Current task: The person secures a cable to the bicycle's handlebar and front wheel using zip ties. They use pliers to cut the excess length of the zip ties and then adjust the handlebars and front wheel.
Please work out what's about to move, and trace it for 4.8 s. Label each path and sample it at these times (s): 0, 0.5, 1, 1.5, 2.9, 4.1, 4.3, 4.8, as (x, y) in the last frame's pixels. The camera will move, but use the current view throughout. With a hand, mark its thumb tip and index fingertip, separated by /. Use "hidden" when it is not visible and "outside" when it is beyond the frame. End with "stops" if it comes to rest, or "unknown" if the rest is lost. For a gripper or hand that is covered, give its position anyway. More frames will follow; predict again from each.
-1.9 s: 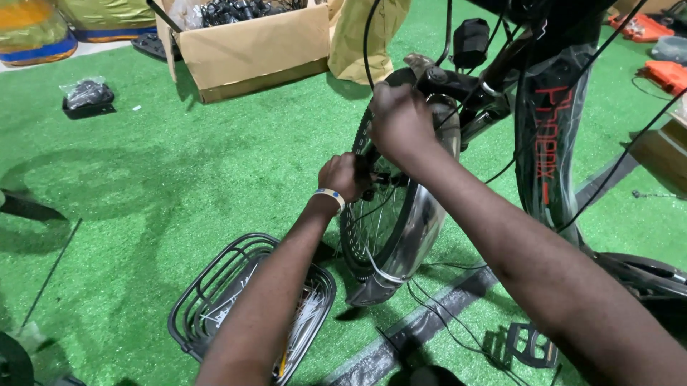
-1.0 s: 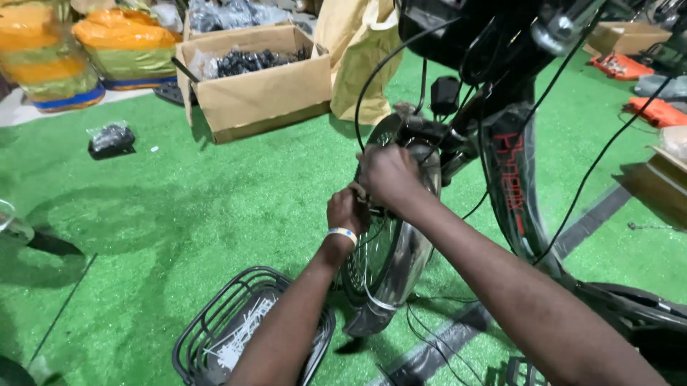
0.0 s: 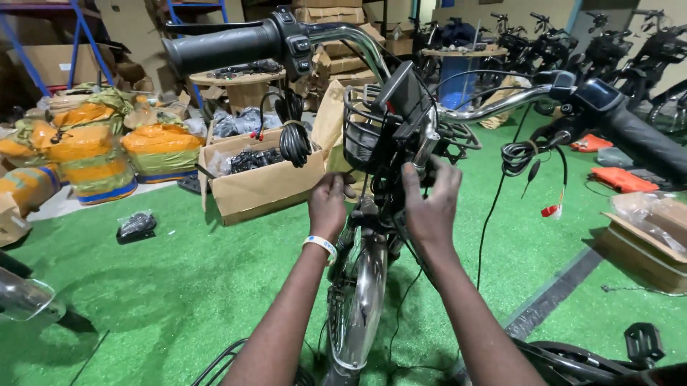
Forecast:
black bicycle with front basket: (403, 204) (404, 203) (412, 222) (436, 188) (472, 162) (479, 55) (494, 68) (496, 91)
left hand: (339, 178)/(354, 183) (376, 207)/(383, 192) (381, 229)/(384, 217) (391, 248)/(383, 227) (391, 251)/(388, 248) outside/(279, 8) (304, 17)/(283, 60) (443, 134)/(411, 209)
right hand: (407, 166)/(428, 158) (415, 179)/(421, 171) (439, 150)/(452, 145) (478, 76)/(488, 52) (519, 13)/(520, 27) (525, 82)/(615, 73) (536, 92)/(591, 61) (452, 59)/(450, 72)

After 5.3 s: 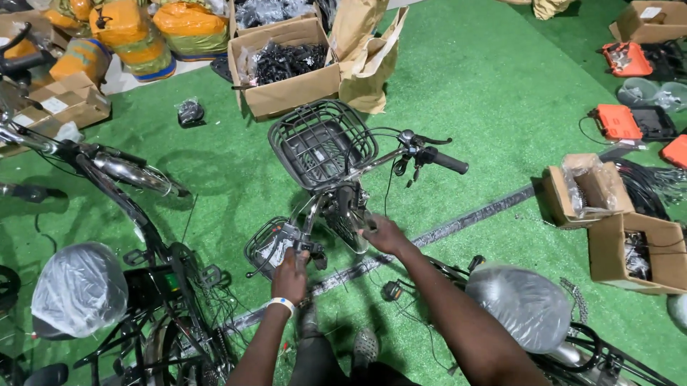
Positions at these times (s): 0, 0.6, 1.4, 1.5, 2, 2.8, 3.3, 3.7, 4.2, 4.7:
black bicycle with front basket: (363, 212) (366, 215) (374, 223) (374, 225) (377, 228) (377, 227) (376, 222) stops
left hand: (308, 251)/(301, 257) (296, 238)/(288, 244) (357, 167)/(359, 155) (378, 144)/(383, 133) (382, 151)/(395, 146) (353, 158)/(356, 154) (336, 188)/(332, 175) (309, 216)/(296, 192) (309, 193)/(302, 173) (308, 196)/(301, 175)
right hand: (359, 231)/(367, 223) (377, 241)/(378, 232) (417, 174)/(432, 158) (411, 165)/(437, 145) (396, 181)/(430, 151) (399, 188)/(432, 157) (403, 188)/(433, 154) (412, 199)/(441, 167) (416, 218)/(447, 186) (413, 213)/(445, 183)

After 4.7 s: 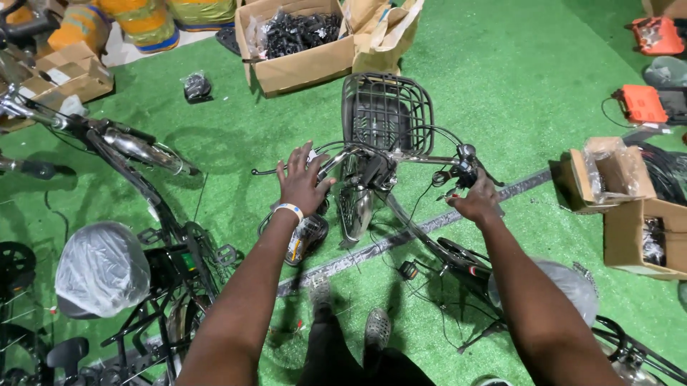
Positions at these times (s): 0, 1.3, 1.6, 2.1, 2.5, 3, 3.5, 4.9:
black bicycle with front basket: (395, 207) (394, 207) (394, 207) (394, 206) (394, 208) (391, 203) (389, 204) (402, 184)
left hand: (335, 181)/(328, 159) (334, 183)/(326, 161) (333, 183)/(325, 161) (333, 187)/(324, 165) (333, 185)/(324, 164) (333, 182)/(324, 157) (284, 247)/(272, 239) (333, 183)/(334, 178)
right hand: (445, 201)/(480, 170) (447, 204)/(482, 169) (447, 202)/(480, 166) (449, 199)/(481, 163) (442, 203)/(483, 168) (415, 203)/(449, 191) (338, 249)/(340, 244) (331, 219)/(330, 219)

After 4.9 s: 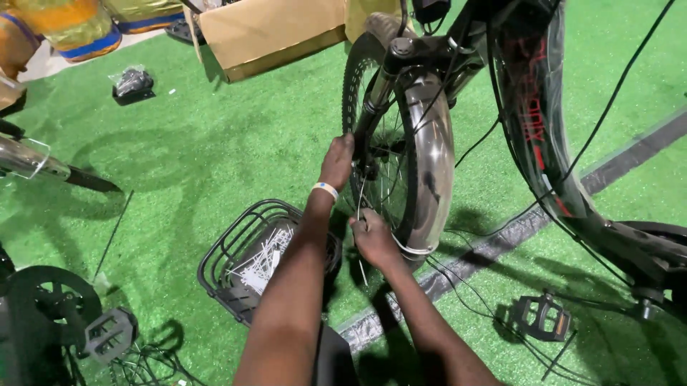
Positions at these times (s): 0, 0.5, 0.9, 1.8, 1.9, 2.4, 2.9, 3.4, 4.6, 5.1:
black bicycle with front basket: (515, 96) (516, 134) (517, 128) (526, 152) (528, 156) (526, 158) (530, 161) (527, 155) (520, 155) (520, 155)
left hand: (350, 136)/(348, 138) (351, 169)/(346, 168) (367, 176)/(358, 175) (359, 216)/(364, 209) (366, 220)/(369, 210) (371, 213)/(368, 204) (373, 215)/(371, 209) (336, 227)/(342, 225) (268, 279)/(259, 275) (281, 268)/(269, 265)
right hand: (355, 221)/(353, 222) (386, 231)/(385, 230) (359, 256)/(365, 254) (412, 219)/(403, 214) (413, 218)/(404, 212) (411, 217)/(403, 213) (397, 214)/(394, 210) (382, 223)/(379, 225) (346, 240)/(347, 236) (363, 247)/(362, 242)

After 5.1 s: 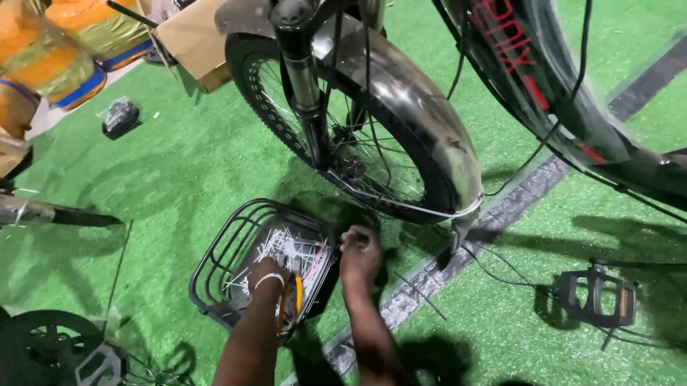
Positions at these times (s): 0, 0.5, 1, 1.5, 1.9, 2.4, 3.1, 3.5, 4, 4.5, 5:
small silver wrench: hidden (275, 211) (342, 232) (343, 228) (346, 222) (347, 230) (349, 236) (348, 230) stops
left hand: (284, 270)/(272, 269) (283, 227)/(274, 222) (335, 247)/(339, 227) (337, 192)/(331, 182) (337, 191)/(332, 184) (336, 196)/(337, 189) (346, 228)/(340, 219) (342, 210)/(345, 208) (352, 207)/(347, 195) (347, 187)/(338, 181) (332, 157)/(323, 156)
right hand: (353, 232)/(352, 227) (334, 227)/(329, 237) (361, 210)/(351, 216) (347, 209)/(337, 215) (359, 196)/(342, 205) (363, 204)/(354, 204) (373, 203)/(363, 201) (378, 203)/(366, 201) (377, 203)/(359, 196) (367, 200)/(351, 192) (352, 196)/(343, 197)

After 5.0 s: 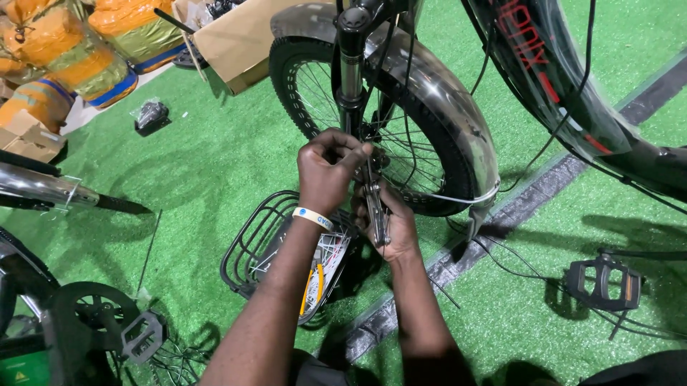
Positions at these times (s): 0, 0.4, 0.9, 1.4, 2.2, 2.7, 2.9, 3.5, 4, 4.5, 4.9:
black bicycle with front basket: (521, 70) (521, 70) (521, 70) (531, 79) (527, 85) (525, 77) (528, 73) (532, 70) (529, 72) (524, 75) (521, 77)
small silver wrench: (377, 212) (378, 216) (372, 227) (378, 235) (384, 212) (385, 209) (385, 257) (401, 199) (395, 198) (388, 195) (385, 198)
left hand: (370, 146)/(362, 145) (362, 153)/(363, 149) (358, 210)/(358, 207) (372, 185)/(365, 179) (375, 169)/(368, 186) (370, 167)/(370, 174) (375, 165)/(367, 169) (383, 162)/(372, 165) (377, 161)/(368, 164) (377, 166)/(365, 168) (373, 168)/(362, 170)
right hand: (382, 184)/(373, 185) (386, 183)/(369, 190) (394, 191)/(369, 204) (389, 203)/(386, 208) (378, 189)/(373, 196) (377, 198)/(375, 209) (375, 240)/(380, 246) (400, 199)/(394, 199) (398, 200)/(395, 199) (405, 201)/(396, 188) (403, 210)/(396, 188)

